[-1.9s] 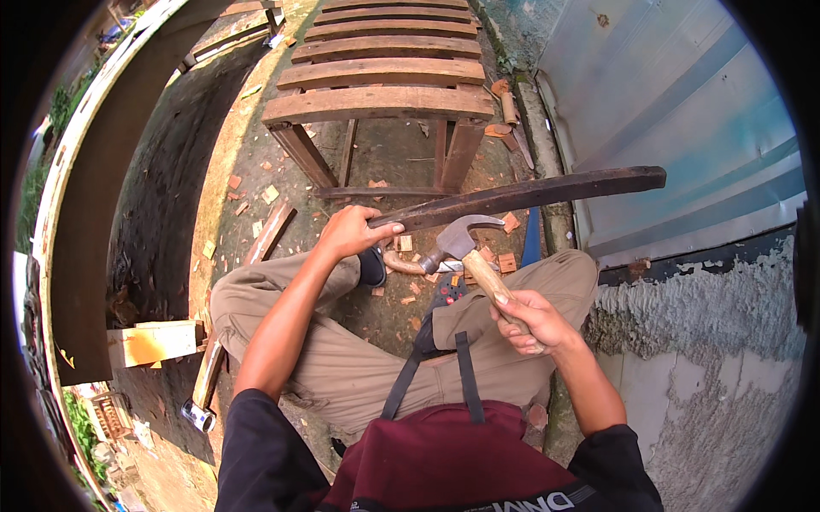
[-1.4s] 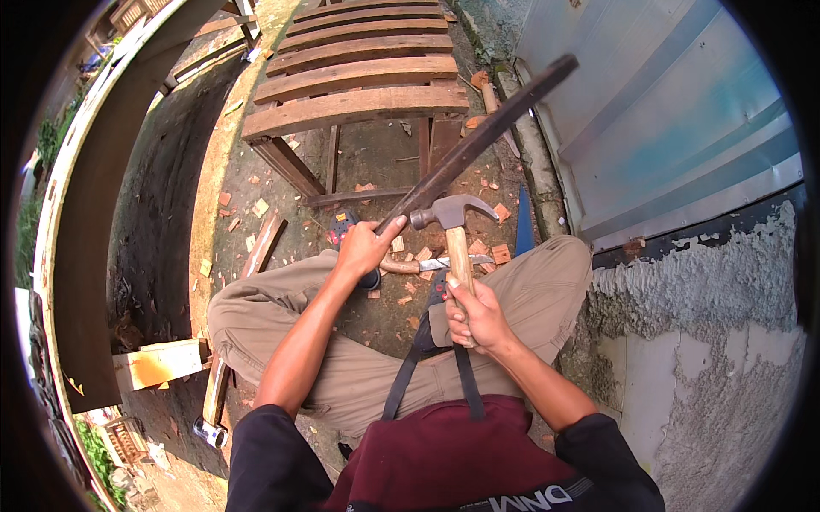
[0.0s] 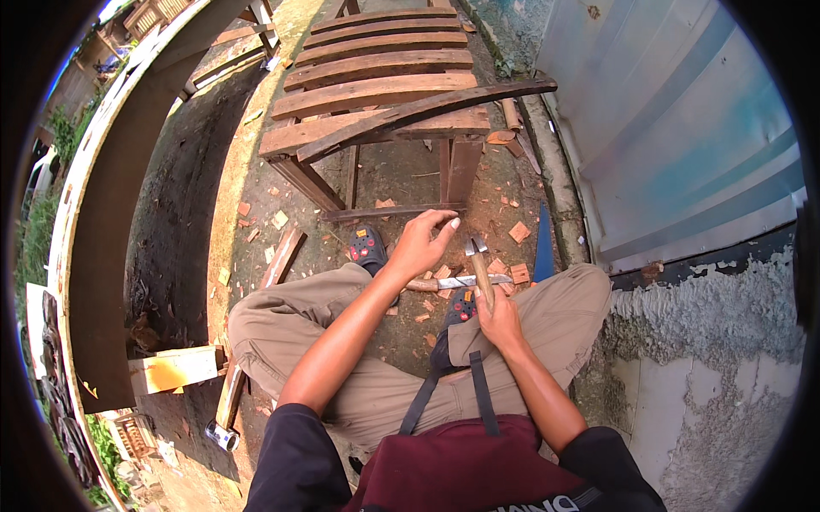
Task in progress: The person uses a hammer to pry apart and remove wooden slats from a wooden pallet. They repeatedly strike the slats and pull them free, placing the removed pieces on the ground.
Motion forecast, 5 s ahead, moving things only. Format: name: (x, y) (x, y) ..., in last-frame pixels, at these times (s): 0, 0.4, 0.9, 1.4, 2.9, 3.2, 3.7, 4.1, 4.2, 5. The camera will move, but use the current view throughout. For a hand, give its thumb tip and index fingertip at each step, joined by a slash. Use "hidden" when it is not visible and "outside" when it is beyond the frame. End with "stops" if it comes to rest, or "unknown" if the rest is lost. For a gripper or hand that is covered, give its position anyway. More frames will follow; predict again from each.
dark wooden slat: (416, 111) (416, 111) (437, 103) (399, 100) (383, 247) (380, 242) outside outside outside (344, 14)
claw hammer with wooden handle: (482, 274) (467, 275) (485, 288) (501, 292) (491, 284) (484, 287) (511, 280) (528, 194) (518, 169) (426, 117)
left hand: (454, 223)/(450, 211) (452, 244)/(448, 242) (452, 142)/(437, 108) (373, 104)/(362, 115) (347, 215)/(309, 175) (325, 195)/(364, 199) outside outside outside outside
right hand: (479, 293)/(486, 293) (469, 297)/(482, 297) (479, 294)/(486, 311) (492, 299)/(495, 321) (493, 334)/(481, 312) (490, 336)/(476, 314) (500, 306)/(505, 295) (511, 213)/(518, 200) (498, 187)/(506, 173) (422, 130)/(433, 113)

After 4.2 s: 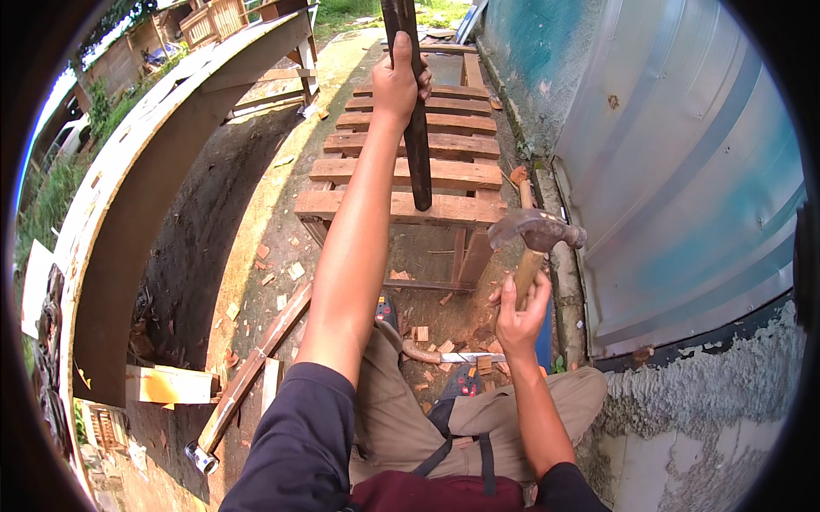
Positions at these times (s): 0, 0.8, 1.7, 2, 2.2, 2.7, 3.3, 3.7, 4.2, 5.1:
dark wooden slat: (410, 74) (390, 92) (411, 88) (414, 90) (419, 89) (378, 101) (405, 93) (405, 93) (435, 94) (414, 99)
claw hammer with wooden handle: (528, 266) (451, 205) (454, 217) (453, 205) (455, 214) (448, 248) (455, 230) (451, 202) (455, 217) (447, 232)
left hand: (399, 34)/(425, 66) (359, 33)/(392, 59) (388, 25)/(409, 60) (395, 25)/(416, 59) (402, 24)/(421, 59) (367, 43)/(371, 66) (405, 37)/(406, 60) (403, 37)/(402, 60) (452, 38)/(446, 60) (417, 33)/(419, 56)
right hand: (509, 282)/(518, 268) (447, 219)/(458, 202) (447, 224)/(458, 208) (448, 214)/(458, 200) (449, 226)/(461, 214) (437, 250)/(445, 247) (447, 238)/(457, 232) (444, 217)/(452, 211) (450, 231)/(461, 223) (437, 234)/(444, 236)

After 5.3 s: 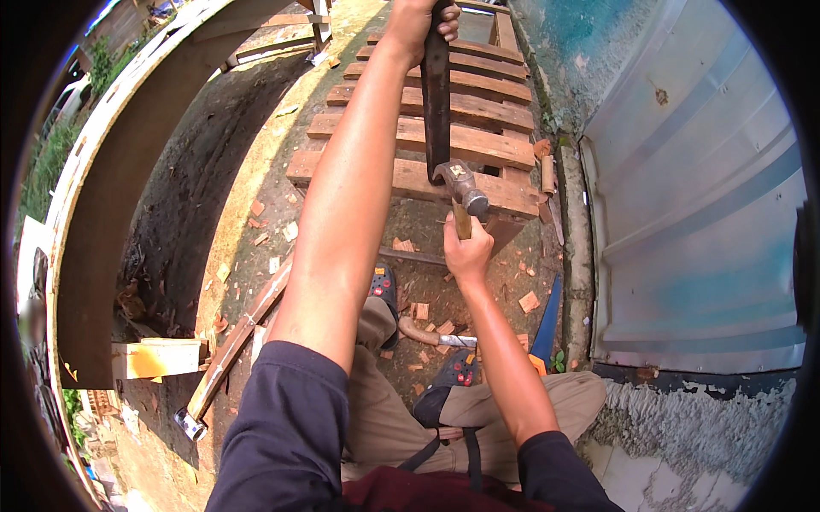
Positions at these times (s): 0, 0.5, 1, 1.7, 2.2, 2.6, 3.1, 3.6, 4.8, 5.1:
dark wooden slat: (436, 54) (429, 45) (349, 72) (408, 46) (436, 142) (410, 95) (450, 50) (469, 29) (436, 67) (414, 139)
claw hammer with wooden handle: (463, 215) (462, 218) (455, 231) (512, 251) (517, 350) (514, 342) (536, 270) (515, 201) (533, 324) (524, 364)
left hand: outside/(444, 3) outside/(438, 3) (323, 18)/(341, 36) outside/(409, 6) (376, 117)/(406, 118) (375, 35)/(395, 58) outside/(464, 20) (504, 1)/(485, 17) (414, 5)/(433, 34) (369, 106)/(384, 125)
right hand: (451, 217)/(455, 223) (450, 222)/(452, 222) (440, 228)/(441, 234) (491, 255)/(495, 276) (502, 350)/(501, 362) (503, 341)/(501, 351) (526, 279)/(522, 277) (506, 215)/(525, 192) (525, 325)/(537, 313) (514, 363)/(523, 352)

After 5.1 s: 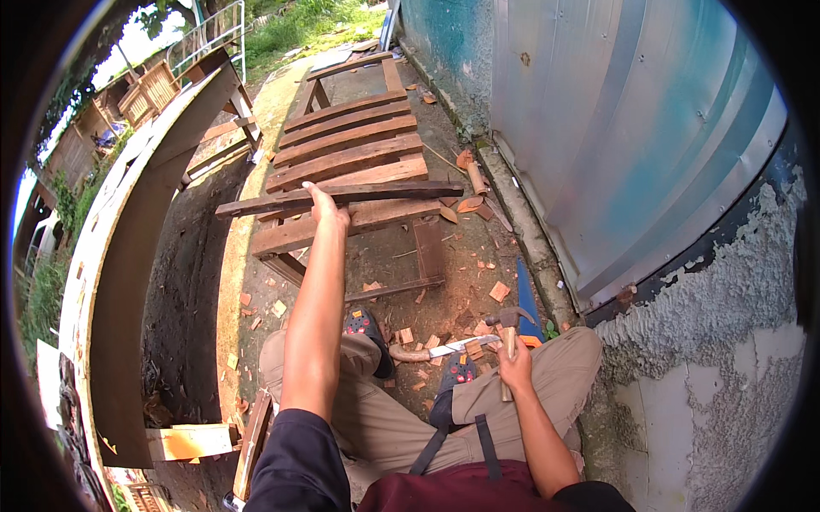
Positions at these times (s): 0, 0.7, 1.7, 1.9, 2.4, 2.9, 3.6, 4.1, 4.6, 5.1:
dark wooden slat: (340, 195) (341, 210) (351, 219) (347, 216) (349, 217) stops
claw hammer with wooden handle: (509, 343) (491, 345) (478, 195) (459, 180) (462, 157) (470, 153) (479, 178) (481, 178) (480, 187) (482, 179)
left hand: (296, 182)/(315, 193) (320, 196)/(320, 225) (424, 207)/(402, 199) (425, 204)/(403, 197) stops
right hand: (497, 345)/(504, 333) (479, 346)/(487, 333) (472, 219)/(481, 197) (459, 190)/(467, 168) (463, 168)/(468, 151) (463, 168)/(470, 141) (469, 192)/(480, 172) (478, 187)/(484, 168) (482, 199)/(486, 180) (480, 191)/(489, 167)

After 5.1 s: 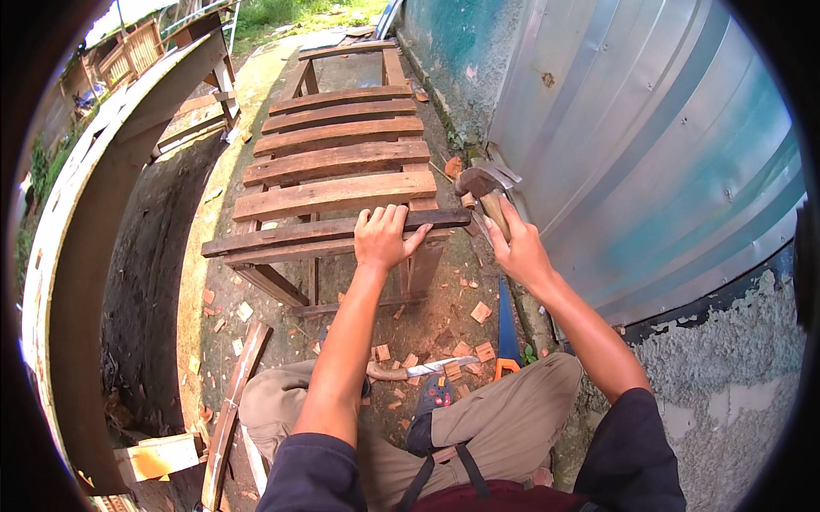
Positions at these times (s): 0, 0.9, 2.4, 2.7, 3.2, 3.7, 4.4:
dark wooden slat: (338, 228) (340, 213) (418, 293) (444, 287) (424, 273) (450, 297) (365, 308)
claw hammer with wooden handle: (493, 209) (492, 339) (522, 388) (548, 347) (496, 366) (482, 351) (473, 374)
left hand: (426, 226)/(402, 216) (422, 200)/(390, 193) (384, 308)/(374, 283) (424, 316)/(397, 312) (431, 305)/(432, 320) (442, 317)/(460, 331) (330, 284)/(378, 336)
right hand: (491, 222)/(502, 196) (487, 346)/(484, 326) (519, 409)/(522, 374) (540, 361)/(543, 328) (487, 375)/(503, 348) (477, 366)/(489, 338) (465, 379)/(471, 366)

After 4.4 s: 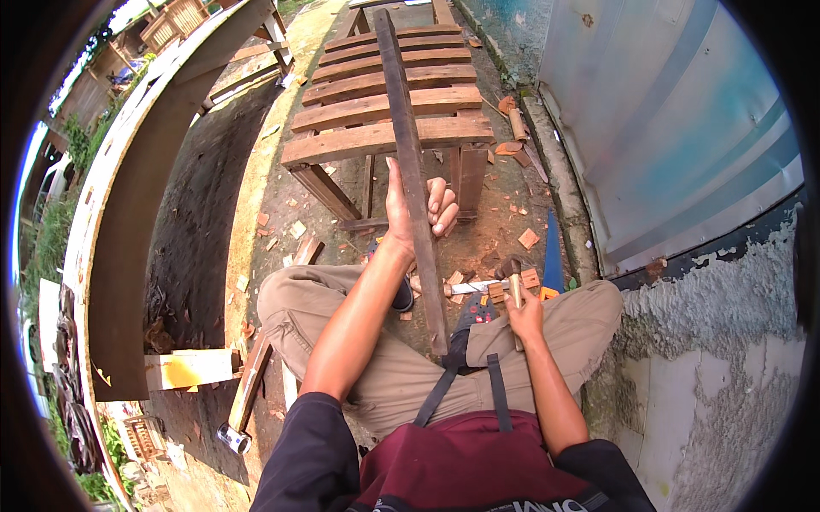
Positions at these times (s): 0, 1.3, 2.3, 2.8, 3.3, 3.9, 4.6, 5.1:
dark wooden slat: (413, 179) (418, 164) (414, 186) (401, 166) (377, 176) (408, 175) (419, 162) (399, 125)
claw hammer with wooden handle: (516, 292) (507, 263) (481, 280) (473, 291) (549, 283) (476, 277) (461, 303) (495, 229)
left hand: (383, 157)/(423, 206) (402, 148)/(437, 165) (433, 158)/(431, 183) (417, 143)/(419, 170) (351, 113)/(385, 147) (411, 137)/(425, 176) (435, 148)/(435, 178) (363, 70)/(393, 87)
right hand: (508, 296)/(515, 284) (493, 270)/(509, 243) (474, 296)/(479, 257) (466, 301)/(480, 267) (541, 278)/(540, 266) (468, 289)/(470, 258) (452, 314)/(463, 281) (489, 246)/(499, 222)

